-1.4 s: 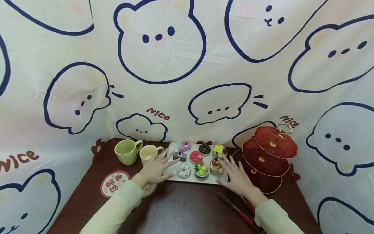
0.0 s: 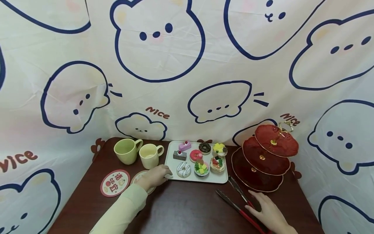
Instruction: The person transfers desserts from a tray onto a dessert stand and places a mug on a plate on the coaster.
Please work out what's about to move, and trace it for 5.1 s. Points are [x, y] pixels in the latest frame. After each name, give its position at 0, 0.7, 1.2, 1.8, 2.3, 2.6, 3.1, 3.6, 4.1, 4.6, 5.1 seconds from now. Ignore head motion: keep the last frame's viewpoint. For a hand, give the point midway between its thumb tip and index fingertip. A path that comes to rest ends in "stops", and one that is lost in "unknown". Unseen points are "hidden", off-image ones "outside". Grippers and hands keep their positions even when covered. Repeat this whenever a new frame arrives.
red-handled metal tongs: [242, 205] [243, 205] [243, 204] [242, 203] [234, 191] [228, 188] [224, 186] [222, 186] [218, 183] stops
right hand: [243, 199] [243, 210] [242, 212] [243, 209] [236, 198] [230, 195] [227, 195] [225, 193] [220, 190] [219, 187] [219, 187]

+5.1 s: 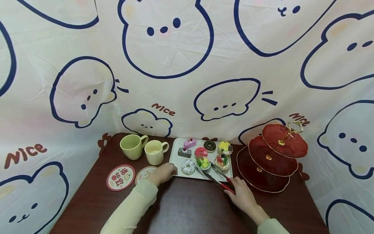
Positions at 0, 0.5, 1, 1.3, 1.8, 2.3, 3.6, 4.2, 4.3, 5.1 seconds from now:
red-handled metal tongs: [221, 180] [221, 180] [220, 180] [221, 180] [226, 176] [235, 175] [257, 181] stops
green and yellow fruit tart: [203, 164] [203, 164] [203, 164] [204, 163] [209, 158] [218, 155] [245, 159] [247, 159] stops
right hand: [223, 186] [223, 186] [222, 186] [223, 185] [229, 182] [238, 182] [262, 190] [264, 189] stops

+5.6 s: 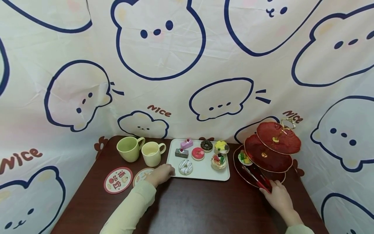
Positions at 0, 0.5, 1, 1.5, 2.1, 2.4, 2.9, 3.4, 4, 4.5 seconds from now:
red-handled metal tongs: [258, 177] [260, 180] [264, 185] [263, 188] [250, 184] [241, 179] [234, 177] [232, 176] [231, 176] [235, 175]
right hand: [262, 185] [265, 189] [269, 194] [269, 197] [254, 192] [245, 187] [238, 185] [236, 182] [235, 182] [238, 182]

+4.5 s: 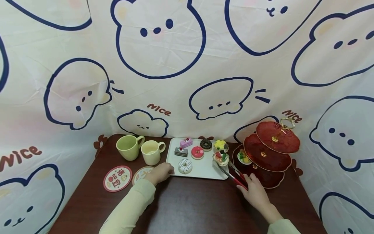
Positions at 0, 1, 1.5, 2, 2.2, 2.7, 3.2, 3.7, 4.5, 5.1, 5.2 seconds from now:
red-handled metal tongs: [234, 174] [251, 180] [259, 184] [268, 188] [272, 190] [280, 190] [282, 186] stops
cream tart with red and green fruit: [220, 157] [237, 161] [244, 164] [253, 169] [258, 170] [268, 171] [272, 171] [272, 172] stops
right hand: [237, 181] [254, 188] [261, 193] [269, 198] [273, 199] [281, 199] [285, 194] stops

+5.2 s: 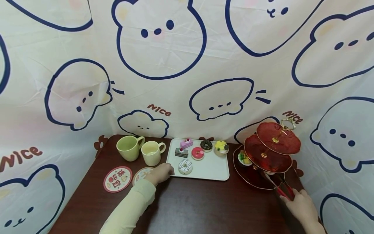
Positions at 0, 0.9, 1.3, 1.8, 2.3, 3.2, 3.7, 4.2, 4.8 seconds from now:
red-handled metal tongs: [281, 185] [285, 190] [288, 193] [292, 200] [273, 197] [247, 171] [239, 165] [232, 162] [230, 160]
right hand: [284, 195] [287, 200] [291, 204] [296, 212] [278, 207] [251, 181] [243, 174] [238, 171] [236, 168]

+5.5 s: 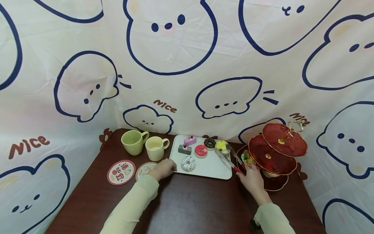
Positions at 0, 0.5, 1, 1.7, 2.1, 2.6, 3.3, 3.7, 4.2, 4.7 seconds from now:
red-handled metal tongs: [233, 161] [236, 166] [243, 174] [256, 183] [264, 189] [274, 194] [277, 193] stops
yellow-topped tart: [222, 147] [222, 149] [227, 155] [239, 160] [247, 165] [257, 171] [260, 173] stops
right hand: [238, 169] [240, 173] [246, 182] [259, 192] [268, 198] [278, 205] [280, 204] [282, 205] stops

